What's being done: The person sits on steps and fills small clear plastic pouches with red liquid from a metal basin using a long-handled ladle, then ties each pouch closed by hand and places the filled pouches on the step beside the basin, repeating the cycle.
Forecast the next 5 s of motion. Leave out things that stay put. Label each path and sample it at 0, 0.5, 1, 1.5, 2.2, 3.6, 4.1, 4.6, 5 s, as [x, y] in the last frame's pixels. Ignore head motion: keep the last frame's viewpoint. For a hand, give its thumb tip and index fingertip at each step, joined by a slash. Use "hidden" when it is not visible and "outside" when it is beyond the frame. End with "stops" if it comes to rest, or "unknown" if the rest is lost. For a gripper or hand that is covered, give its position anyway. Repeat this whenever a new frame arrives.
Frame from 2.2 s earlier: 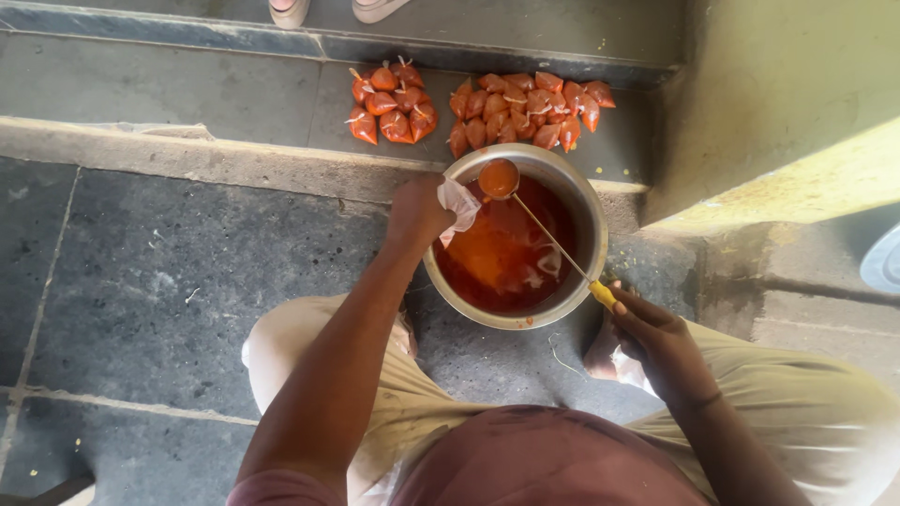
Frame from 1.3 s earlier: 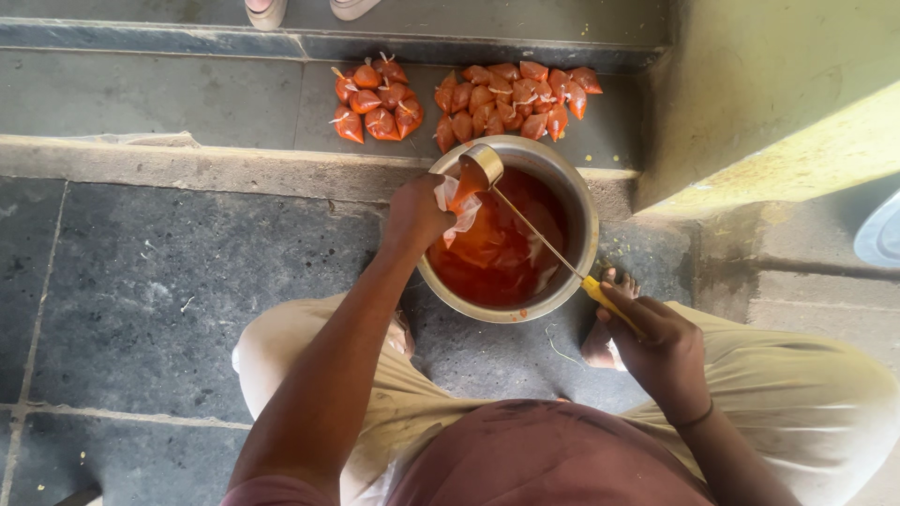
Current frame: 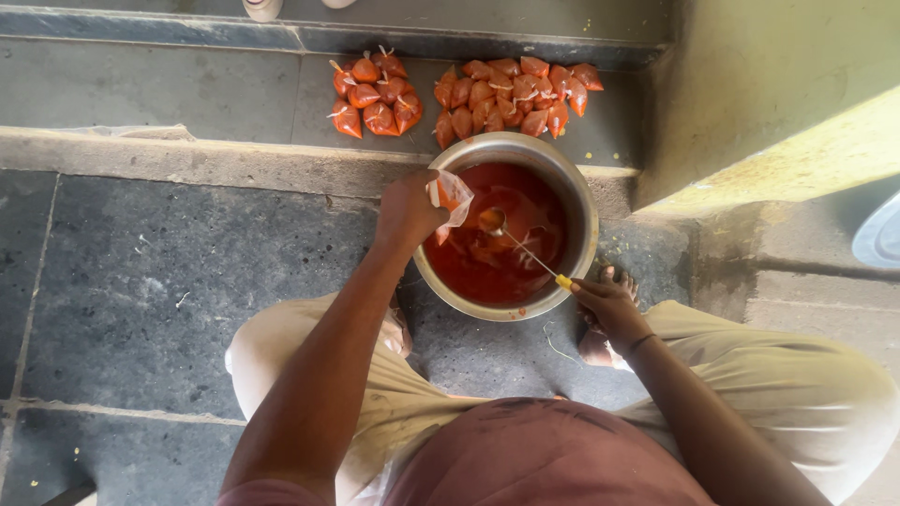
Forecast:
long metal ladle with yellow handle: [537, 259] [545, 222] [539, 227] [530, 234] [551, 282] [554, 215] [546, 259] [553, 280] [570, 292]
small clear plastic pouch: [450, 202] [446, 199] [449, 198] [449, 198] [449, 200] [453, 198] [468, 205] [489, 222] [517, 269]
left hand: [443, 212]/[435, 171] [441, 208]/[430, 168] [443, 206]/[432, 165] [443, 207]/[432, 166] [445, 210]/[433, 168] [450, 210]/[436, 167] [461, 216]/[454, 174] [477, 238]/[482, 194] [500, 285]/[526, 244]
right hand: [573, 287]/[566, 281] [609, 284]/[598, 269] [602, 302]/[606, 272] [592, 307]/[590, 280] [580, 305]/[578, 293] [625, 284]/[616, 264] [574, 279]/[565, 267] [552, 275]/[552, 273] [540, 257]/[529, 248]

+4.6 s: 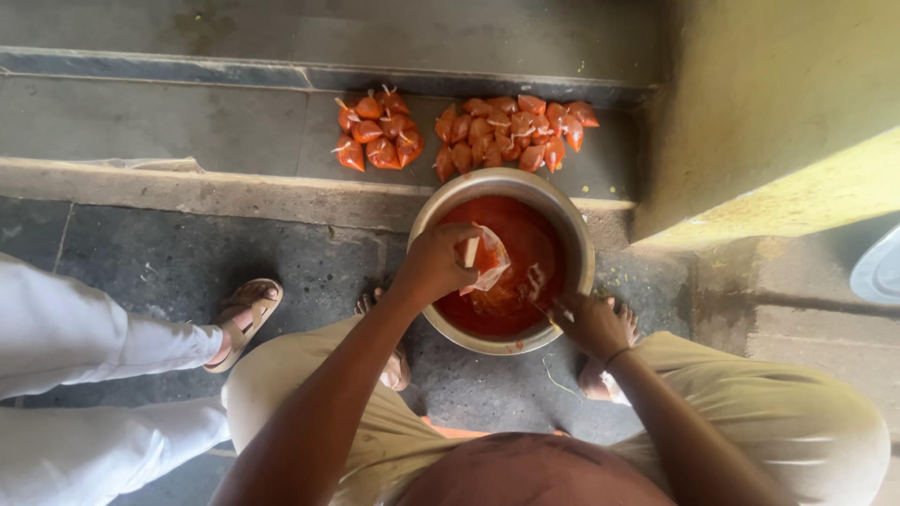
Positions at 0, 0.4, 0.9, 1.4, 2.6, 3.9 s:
long metal ladle with yellow handle: [551, 313] [567, 328] stops
small clear plastic pouch: [485, 259] [512, 305] [519, 304] [515, 320] [534, 297] [547, 357]
left hand: [473, 274]/[478, 231] [496, 321]/[521, 280] [489, 294]/[500, 283] [510, 301]/[499, 287] [517, 286]/[514, 273] [540, 392]/[554, 332]
right hand: [549, 309]/[550, 306] [536, 292]/[525, 283] [542, 310]/[533, 298] [528, 317]/[530, 317] [571, 296]/[568, 291] [569, 353]/[563, 344]

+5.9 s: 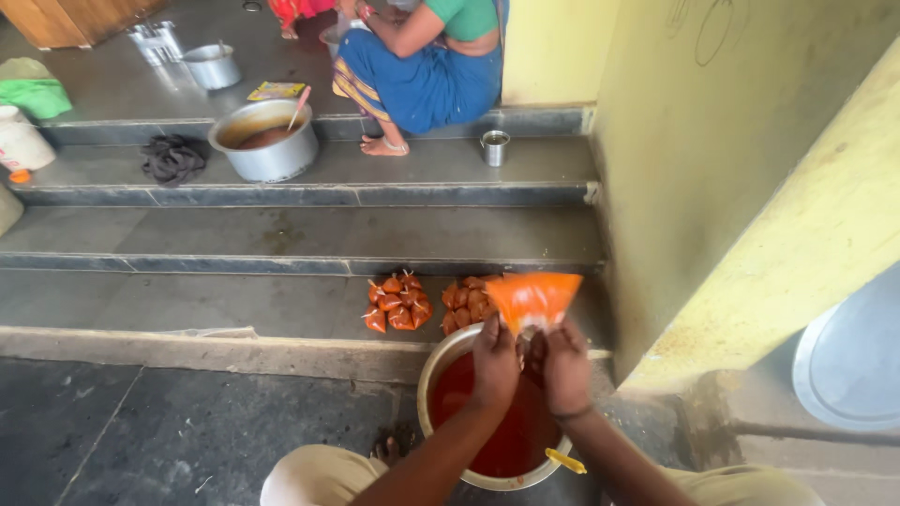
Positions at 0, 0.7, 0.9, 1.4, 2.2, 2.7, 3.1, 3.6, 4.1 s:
small clear plastic pouch: [532, 301] [545, 414] [531, 428] [509, 439] [523, 417] [513, 432] [525, 436] [524, 462] [525, 436]
left hand: [509, 320]/[520, 320] [512, 386]/[521, 383] [512, 390]/[512, 397] [493, 432]/[497, 435] [496, 406]/[499, 415] [512, 436]/[515, 443] [519, 451]/[525, 448] [521, 460]/[519, 454] [513, 422]/[520, 409]
right hand: [553, 321]/[544, 338] [551, 389]/[546, 383] [553, 410]/[547, 408] [534, 437]/[526, 447] [541, 416]/[533, 414] [522, 447]/[515, 443] [532, 438]/[527, 432] [525, 438]/[524, 430] [531, 424]/[531, 421]

